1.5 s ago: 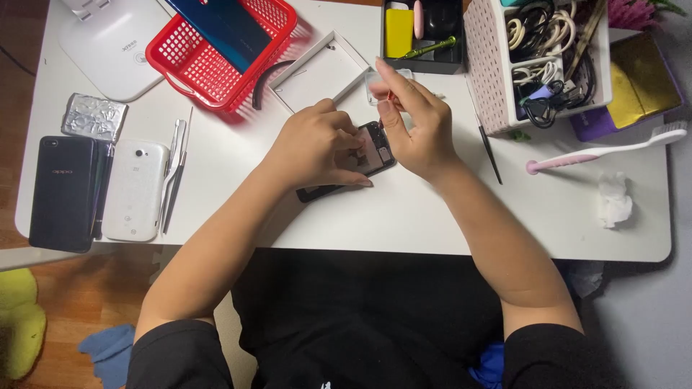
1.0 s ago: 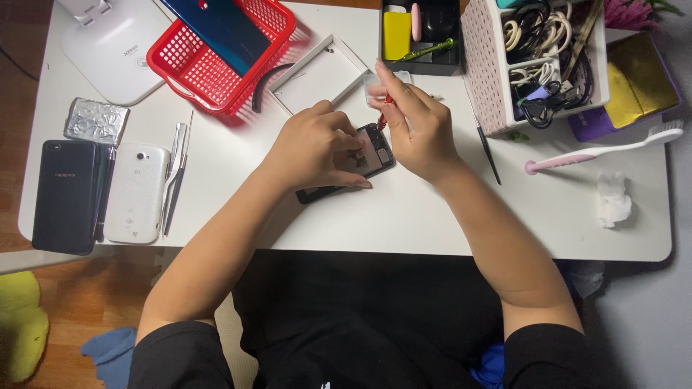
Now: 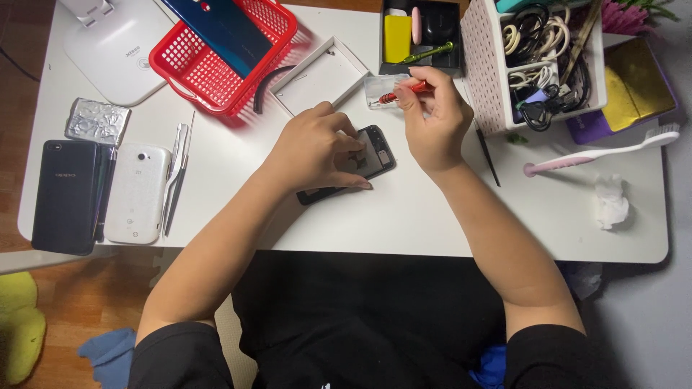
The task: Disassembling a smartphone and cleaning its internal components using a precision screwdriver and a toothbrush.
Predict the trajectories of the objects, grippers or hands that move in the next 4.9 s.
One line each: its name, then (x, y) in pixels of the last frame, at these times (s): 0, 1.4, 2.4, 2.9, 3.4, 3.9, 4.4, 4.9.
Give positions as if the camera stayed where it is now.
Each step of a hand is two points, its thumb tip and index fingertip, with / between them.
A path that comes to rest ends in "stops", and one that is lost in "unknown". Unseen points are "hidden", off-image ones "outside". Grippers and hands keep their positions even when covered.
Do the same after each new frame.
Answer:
left hand: (368, 189)/(360, 150) (363, 178)/(353, 140) (373, 177)/(374, 126) (370, 168)/(354, 136) (370, 166)/(353, 138) (371, 152)/(365, 125) (373, 143)/(366, 139) (372, 141)/(366, 140)
right hand: (401, 86)/(413, 74) (414, 76)/(430, 50) (411, 77)/(424, 54) (413, 76)/(428, 53) (405, 78)/(427, 51) (418, 77)/(436, 49) (408, 86)/(424, 57) (413, 85)/(429, 56)

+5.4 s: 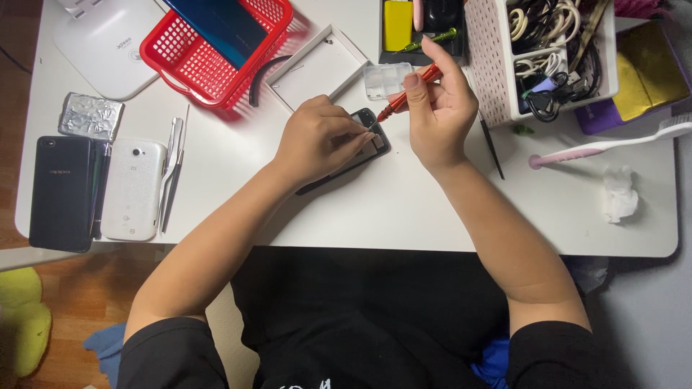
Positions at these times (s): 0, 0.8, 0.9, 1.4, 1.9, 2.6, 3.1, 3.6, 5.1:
red precision screwdriver: (408, 94) (398, 99) (397, 98) (393, 99) (387, 101) (388, 97) (390, 97) (387, 100) (385, 89)
left hand: (371, 135)/(364, 135) (374, 156)/(357, 123) (373, 155)/(357, 123) (373, 156)/(357, 122) (374, 155)/(358, 121) (372, 155)/(357, 123) (372, 156)/(358, 122) (370, 152)/(355, 122) (372, 157)/(357, 130)
right hand: (409, 76)/(426, 45) (401, 86)/(407, 59) (399, 86)/(403, 60) (393, 88)/(397, 62) (379, 88)/(387, 67) (386, 87)/(384, 63) (370, 94)/(384, 64) (369, 96)/(379, 70) (373, 91)/(373, 70)

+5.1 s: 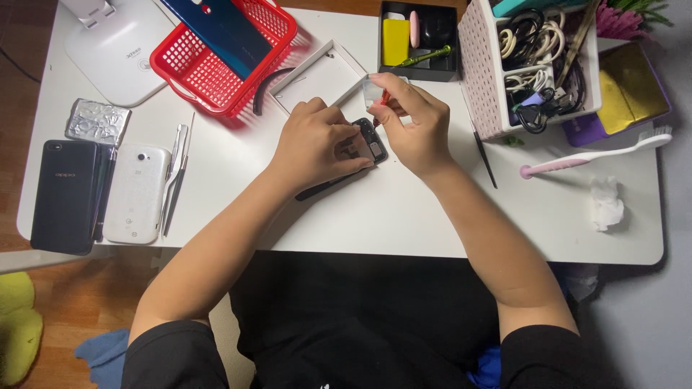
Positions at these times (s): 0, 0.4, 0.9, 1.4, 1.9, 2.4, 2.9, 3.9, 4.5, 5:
red precision screwdriver: (385, 100) (389, 100) (388, 99) (388, 101) (389, 100) (386, 98) (400, 95) (408, 87) (400, 99) (398, 101)
left hand: (371, 164)/(357, 138) (370, 163)/(357, 135) (371, 165)/(357, 135) (371, 164)/(358, 134) (370, 164)/(357, 135) (371, 163)/(358, 132) (368, 162)/(357, 130) (363, 176)/(357, 136) stops
right hand: (374, 102)/(374, 82) (391, 96)/(388, 64) (387, 96)/(385, 67) (368, 100)/(385, 78) (381, 97)/(386, 72) (380, 101)/(385, 76) (384, 92)/(395, 85) (397, 82)/(408, 84) (392, 88)/(404, 87) (390, 89)/(401, 89)

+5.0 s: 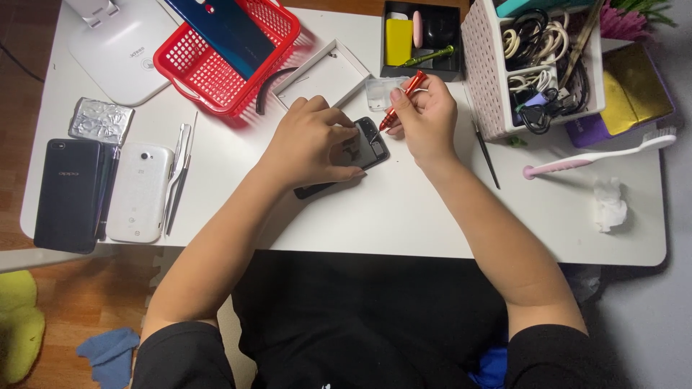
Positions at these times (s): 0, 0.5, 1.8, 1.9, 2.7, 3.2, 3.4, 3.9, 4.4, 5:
red precision screwdriver: (401, 102) (401, 101) (390, 109) (385, 114) (386, 120) (383, 117) (382, 115) (385, 122) (384, 114) (386, 126)
right hand: (393, 89)/(404, 89) (394, 91)/(403, 90) (367, 119)/(386, 78) (366, 120)/(375, 85) (367, 120)/(375, 88) (367, 126)/(371, 86) (372, 117)/(370, 85) (371, 123)/(376, 93) (376, 115)/(372, 80) (370, 124)/(369, 99)

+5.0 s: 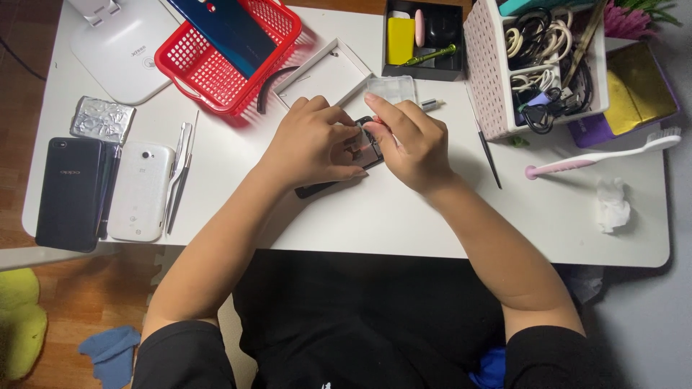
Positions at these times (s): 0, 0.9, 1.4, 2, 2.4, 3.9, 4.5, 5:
red precision screwdriver: (387, 125) (401, 107) (409, 94) (416, 92) (405, 101) (395, 109) (388, 121) (386, 117)
opened black smartphone: (345, 158) (343, 159) (343, 159) (339, 155) (330, 150) stops
left hand: (361, 173)/(358, 133) (363, 173)/(358, 133) (363, 174)/(356, 134) (358, 169)/(352, 133) (348, 160)/(335, 133) (349, 161)/(336, 131) (348, 160)/(343, 122) (349, 160)/(344, 123)
right hand: (371, 123)/(371, 98) (392, 103)/(406, 75) (405, 90)/(412, 76) (421, 84)/(428, 61) (406, 90)/(410, 61) (394, 102)/(394, 72) (373, 122)/(378, 91) (383, 112)/(371, 78)

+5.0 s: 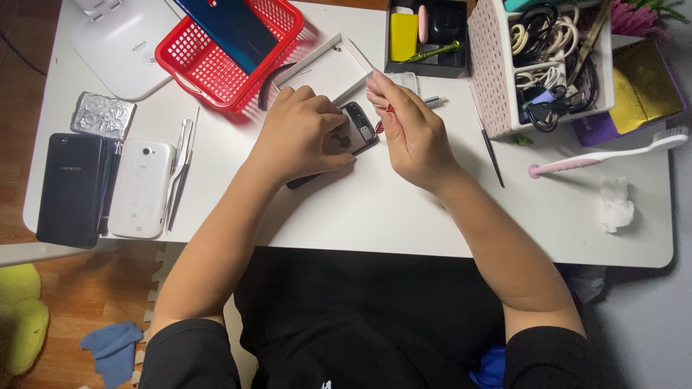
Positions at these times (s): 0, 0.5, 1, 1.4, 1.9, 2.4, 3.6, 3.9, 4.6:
red precision screwdriver: (387, 115) (385, 118) (388, 115) (388, 112) (388, 116) (388, 114) (398, 111) (413, 90) (414, 90)
right hand: (385, 109)/(373, 75) (375, 118)/(377, 84) (393, 109)/(383, 75) (395, 105)/(385, 72) (375, 116)/(379, 87) (372, 121)/(381, 85) (388, 102)/(398, 73) (412, 82)/(423, 70) (414, 79)/(428, 61)

